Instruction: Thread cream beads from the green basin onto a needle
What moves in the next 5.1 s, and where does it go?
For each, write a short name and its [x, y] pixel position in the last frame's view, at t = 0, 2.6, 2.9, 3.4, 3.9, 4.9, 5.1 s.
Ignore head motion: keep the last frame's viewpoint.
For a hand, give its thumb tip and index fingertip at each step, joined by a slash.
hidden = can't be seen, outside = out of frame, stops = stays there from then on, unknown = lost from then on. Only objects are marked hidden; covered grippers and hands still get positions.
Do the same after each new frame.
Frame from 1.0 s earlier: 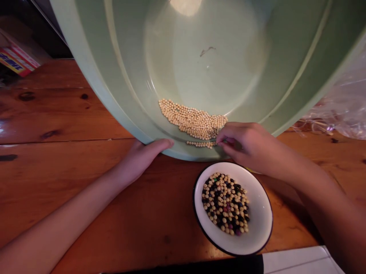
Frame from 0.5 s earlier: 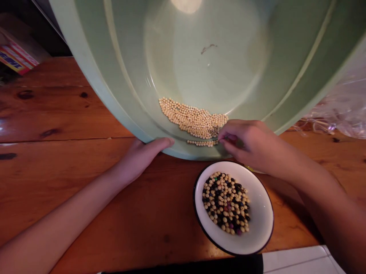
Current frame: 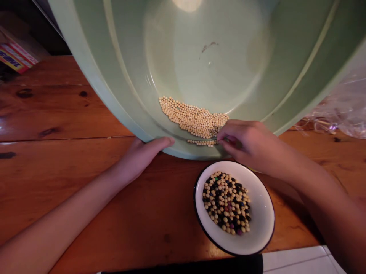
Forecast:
green plastic basin: [208, 54] [208, 56] [209, 53] [216, 38] [226, 22] [221, 31] [218, 38]
right hand: [226, 142]/[222, 147] [223, 142]/[224, 150] [227, 142]/[225, 149] [232, 136]/[233, 133] [242, 157]/[244, 171] [222, 139]/[218, 140] [223, 140]/[216, 145]

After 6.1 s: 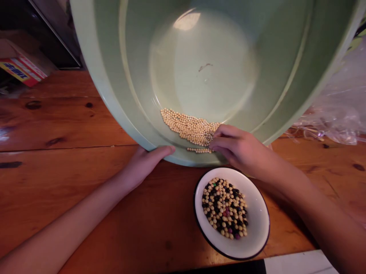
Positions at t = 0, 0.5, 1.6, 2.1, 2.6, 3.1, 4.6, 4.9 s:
green plastic basin: [207, 67] [206, 68] [205, 69] [207, 68] [212, 60] [210, 68] [206, 69] [206, 69]
right hand: [220, 148]/[211, 153] [219, 149]/[211, 155] [221, 151]/[209, 154] [211, 147]/[209, 149] [239, 130]/[245, 135] [227, 192]/[227, 209] [215, 143]/[214, 147] [216, 142]/[216, 145]

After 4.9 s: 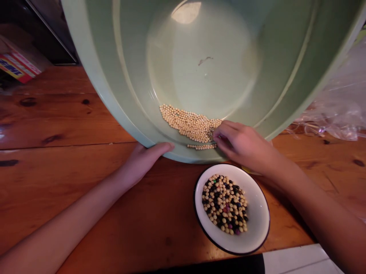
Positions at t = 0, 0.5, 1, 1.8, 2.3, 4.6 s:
green plastic basin: [206, 62] [206, 62] [205, 63] [213, 56] [215, 41] [208, 62]
thin metal needle: hidden hidden hidden [215, 131] [248, 113] [220, 174]
right hand: [216, 139]/[216, 142] [214, 139]/[214, 141] [218, 141]/[217, 143] [214, 135]/[217, 133] [233, 126]/[221, 120] [222, 180]/[228, 187]

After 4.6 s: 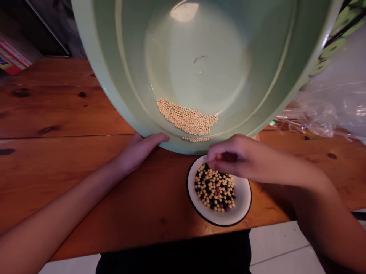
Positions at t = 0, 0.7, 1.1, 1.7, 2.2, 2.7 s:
green plastic basin: [201, 60] [189, 68] [188, 74] [190, 71] stops
left hand: [168, 135]/[167, 122] [163, 127]/[160, 111] [161, 125]/[159, 110] [162, 127]/[164, 118] [162, 126]/[162, 114] [163, 127]/[162, 113]
right hand: [212, 166]/[216, 173] [228, 115]/[222, 107] [232, 118]/[226, 96] [235, 113]/[241, 105] [216, 130]/[209, 123] [222, 138]/[206, 116]

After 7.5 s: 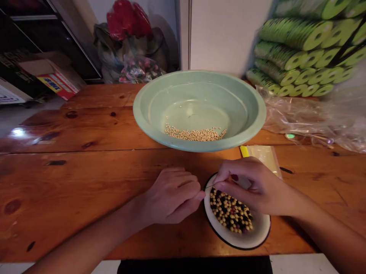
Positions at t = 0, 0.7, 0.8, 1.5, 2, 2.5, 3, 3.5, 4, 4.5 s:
green plastic basin: [199, 112] [199, 112] [199, 112] [202, 109] [206, 102] [205, 84] [213, 76] [235, 71] [211, 72] [220, 57]
thin metal needle: [210, 186] [208, 191] [211, 188] [239, 127] [241, 128] hidden hidden hidden hidden hidden
left hand: [203, 194]/[190, 206] [205, 196]/[190, 208] [203, 191]/[193, 192] [184, 158]/[187, 146] [188, 157]/[188, 151] [187, 158]/[190, 154] [189, 157]/[181, 168] [181, 139]/[175, 138] [178, 146]/[176, 135] [178, 150]/[177, 136]
right hand: [217, 185]/[222, 190] [216, 195]/[216, 201] [217, 187]/[218, 195] [246, 127]/[244, 133] [245, 129]/[243, 135] [234, 136]/[232, 139] [227, 138]/[226, 141] [218, 143]/[215, 145] [222, 135]/[218, 139] [219, 139]/[213, 142]

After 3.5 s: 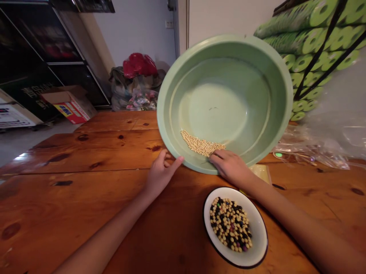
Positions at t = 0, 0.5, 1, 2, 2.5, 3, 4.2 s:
green plastic basin: [221, 105] [203, 106] [210, 97] [204, 104] [204, 105] stops
left hand: [181, 158]/[176, 157] [178, 165]/[176, 155] [178, 168]/[177, 156] [179, 161]/[176, 149] [180, 160]/[174, 148] [181, 159]/[176, 148] [181, 159]/[177, 147]
right hand: [214, 162]/[211, 163] [216, 154]/[213, 158] [213, 157]/[209, 160] [215, 157]/[210, 160] [208, 162]/[205, 166] [209, 160]/[208, 165] [203, 158]/[203, 165]

